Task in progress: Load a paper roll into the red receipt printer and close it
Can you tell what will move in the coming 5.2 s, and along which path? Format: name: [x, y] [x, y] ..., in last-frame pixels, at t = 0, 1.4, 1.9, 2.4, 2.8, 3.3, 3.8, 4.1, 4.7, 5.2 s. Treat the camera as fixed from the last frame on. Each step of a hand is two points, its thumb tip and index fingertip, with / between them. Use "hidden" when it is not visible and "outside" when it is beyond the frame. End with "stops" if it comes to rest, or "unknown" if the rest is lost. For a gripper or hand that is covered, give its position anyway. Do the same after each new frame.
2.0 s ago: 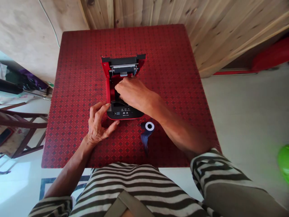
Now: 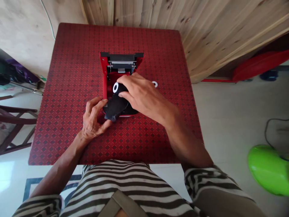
red and black receipt printer: [121, 86] [121, 86] [122, 86] [121, 91] [121, 91] [122, 92] [122, 92] [122, 92] [123, 91] [120, 85]
left hand: [114, 118]/[106, 100] [104, 96]/[91, 65] [120, 65]/[121, 51] [113, 107]/[121, 93] [118, 120]/[123, 94] [115, 121]/[108, 97] [114, 117]/[107, 103] stops
right hand: [124, 93]/[115, 88] [124, 99]/[121, 100] [123, 106]/[121, 106] [127, 105]/[126, 109] [127, 108]/[127, 107] [152, 99]/[146, 96] [140, 104]/[132, 101] [139, 105]/[132, 102] [140, 105]/[131, 101] [146, 102]/[139, 99]

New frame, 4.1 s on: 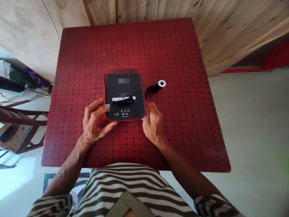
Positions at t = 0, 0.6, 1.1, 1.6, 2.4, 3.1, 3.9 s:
red and black receipt printer: [125, 96] [125, 95] [122, 89] stops
dark paper roll with white core: [158, 86] [158, 86] [158, 86] [158, 86] [158, 86] [158, 86] [196, 127]
dark paper roll with white core: [122, 98] [122, 98] [122, 98] [120, 94] [164, 104] [150, 131] [150, 131]
left hand: [117, 122]/[108, 108] [118, 122]/[107, 109] [117, 123]/[108, 108] [119, 122]/[106, 103] stops
right hand: [145, 108]/[137, 105] [145, 108]/[136, 104] [151, 106]/[144, 102] [122, 90]/[120, 91] [157, 112]/[163, 104] [168, 105]/[168, 99] [170, 115]/[155, 109]

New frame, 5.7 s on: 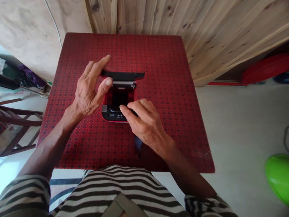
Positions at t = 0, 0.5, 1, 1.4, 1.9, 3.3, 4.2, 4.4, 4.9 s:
dark paper roll with white core: [120, 99] hidden hidden hidden hidden [119, 96] [153, 99] [151, 97] [151, 97]
dark paper roll with white core: [139, 137] [139, 137] [139, 137] [139, 137] [139, 137] [139, 137] [139, 137] [139, 137] [146, 130]
left hand: [112, 84]/[113, 59] [119, 129]/[120, 98] [118, 125]/[116, 101] [113, 122]/[107, 108] [113, 121]/[106, 107] stops
right hand: [126, 111]/[120, 109] [125, 113]/[120, 113] [136, 109]/[133, 104] [137, 108]/[132, 105] [136, 109]/[132, 106] [119, 94]/[116, 97] [149, 101]/[150, 96] [155, 108]/[158, 99] [144, 133]/[144, 125]

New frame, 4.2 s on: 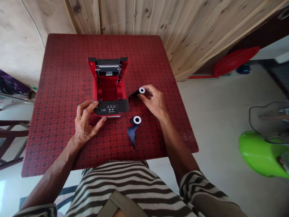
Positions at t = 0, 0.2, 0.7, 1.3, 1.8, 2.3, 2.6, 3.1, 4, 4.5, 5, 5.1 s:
red and black receipt printer: [110, 88] [110, 88] [110, 88] [110, 88] [110, 88] [110, 88] [110, 89] [111, 95] stops
dark paper roll with white core: [136, 121] [136, 121] [136, 120] [110, 93] stops
left hand: [106, 118]/[98, 102] [106, 118]/[97, 102] [106, 119]/[97, 102] [106, 118]/[98, 103] [106, 118]/[98, 103] [95, 94]/[86, 69] [107, 77]/[102, 57] [110, 121]/[108, 95] [105, 120]/[97, 101] [103, 118]/[97, 105] stops
right hand: [138, 96]/[138, 91] [143, 101]/[145, 92] [135, 125]/[135, 118] [110, 92]/[106, 94] [110, 93]/[105, 95] [109, 102]/[107, 106] [113, 102]/[106, 108] [114, 107]/[106, 108] [132, 110]/[130, 107] [128, 112]/[125, 112] [128, 113]/[126, 114] [128, 113]/[126, 114]

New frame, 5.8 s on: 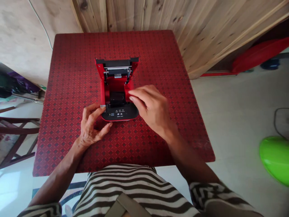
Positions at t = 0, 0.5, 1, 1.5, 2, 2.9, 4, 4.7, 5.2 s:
red and black receipt printer: [118, 91] [118, 91] [118, 91] [118, 91] [118, 91] [118, 91] [118, 91] [119, 98] [119, 95]
dark paper roll with white core: [148, 93] [148, 93] [148, 93] [148, 93] [153, 94] [118, 96] [116, 99] hidden hidden
dark paper roll with white core: [117, 98] [117, 95] [144, 131] [137, 134] stops
left hand: [112, 123]/[105, 108] [112, 124]/[105, 108] [111, 123]/[105, 107] [112, 124]/[106, 107] [112, 125]/[106, 107] [112, 126]/[105, 108] [110, 73]/[106, 48] [118, 127]/[117, 100] [115, 125]/[111, 101]
right hand: [131, 98]/[126, 98] [115, 97]/[114, 97] [142, 137]/[138, 125] [146, 129]/[145, 116] [149, 100]/[151, 92] [123, 93]/[115, 94] [118, 109]/[113, 112] [122, 112]/[115, 113] [146, 100]/[140, 100]

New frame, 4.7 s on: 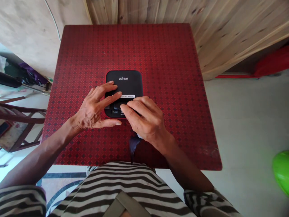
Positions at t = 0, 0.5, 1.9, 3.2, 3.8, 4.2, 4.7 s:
dark paper roll with white core: hidden hidden hidden [121, 93] [170, 79] [155, 91] [156, 91]
left hand: [120, 125]/[122, 96] [117, 123]/[115, 97] [115, 119]/[106, 106] [114, 120]/[108, 104] stops
right hand: [126, 110]/[118, 110] [153, 99]/[145, 99] [138, 103]/[136, 106] [119, 92]/[117, 94] [162, 84]/[166, 78] [152, 94]/[156, 87] [141, 136]/[137, 128]

